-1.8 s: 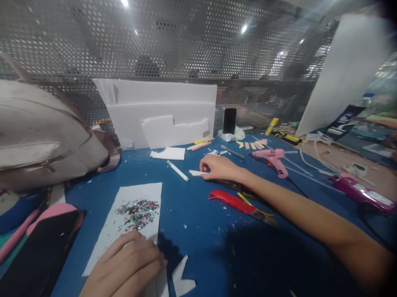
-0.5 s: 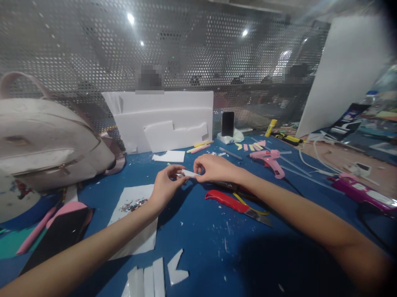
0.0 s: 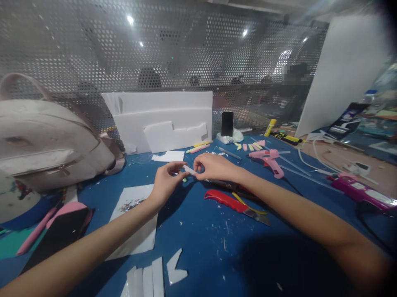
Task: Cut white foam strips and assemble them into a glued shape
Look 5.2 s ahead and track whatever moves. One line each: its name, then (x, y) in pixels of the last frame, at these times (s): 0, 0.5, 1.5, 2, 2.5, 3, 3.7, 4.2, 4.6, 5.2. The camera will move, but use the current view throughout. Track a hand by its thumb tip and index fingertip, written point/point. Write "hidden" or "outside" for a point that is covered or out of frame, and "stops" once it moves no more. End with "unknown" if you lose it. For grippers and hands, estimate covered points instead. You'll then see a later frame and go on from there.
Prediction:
white foam strip: (190, 171) (190, 164) hidden hidden hidden hidden (215, 158) (217, 157) (219, 156) (221, 156)
left hand: (187, 167)/(185, 165) (192, 156)/(191, 151) (228, 149)/(227, 145) (226, 150)/(224, 146) unknown
right hand: (198, 176)/(198, 172) (204, 144)/(204, 141) (233, 116)/(226, 115) (232, 117)/(225, 119) (230, 119)/(223, 122) (231, 119)/(224, 123) stops

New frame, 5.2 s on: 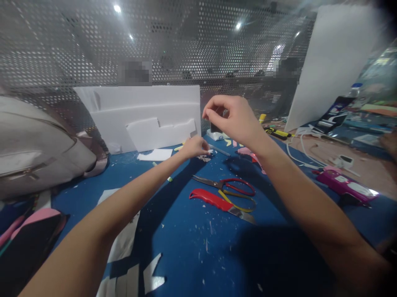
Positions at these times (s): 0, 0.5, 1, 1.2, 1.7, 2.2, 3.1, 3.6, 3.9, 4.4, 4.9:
white foam strip: (209, 153) (207, 156) (205, 156) (205, 156) (205, 156) (202, 151) (196, 142) (187, 153) (185, 154) (186, 159) (186, 159)
left hand: (210, 150)/(208, 147) (209, 154)/(208, 150) (202, 162)/(203, 156) (202, 162)/(203, 156) (203, 161)/(204, 154) (212, 158)/(213, 152) (196, 138)/(198, 134) (182, 149)/(183, 147) (181, 153)/(181, 151) (178, 159)/(178, 156) (181, 159)/(180, 156)
right hand: (209, 113)/(206, 120) (209, 112)/(206, 120) (209, 113)/(205, 121) (209, 114)/(205, 121) (209, 113)/(205, 121) (211, 111)/(206, 119) (212, 109)/(208, 118) (211, 112)/(207, 119) (209, 115)/(205, 123) (198, 159)/(199, 156) (204, 149)/(204, 144)

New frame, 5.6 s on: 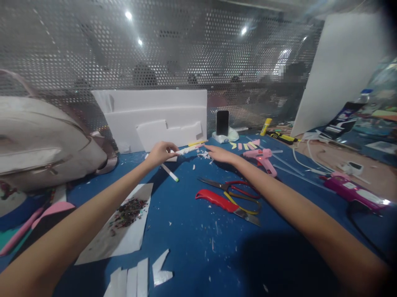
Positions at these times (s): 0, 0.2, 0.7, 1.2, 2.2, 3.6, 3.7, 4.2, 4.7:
white foam strip: (183, 151) (183, 151) (179, 146) (178, 145) (183, 150) (192, 153) (194, 153) (197, 157) (194, 157)
left hand: (179, 153)/(177, 151) (178, 151)/(177, 150) (176, 146)/(173, 145) (173, 147)/(171, 146) (177, 152)/(175, 149) (186, 156)/(183, 152) (189, 155)/(186, 151) (194, 158)/(192, 154) (192, 155)/(189, 152)
right hand: (202, 156)/(201, 152) (200, 160)/(198, 155) (198, 149)/(191, 156) (200, 147)/(190, 149) (198, 160)/(196, 153) unknown

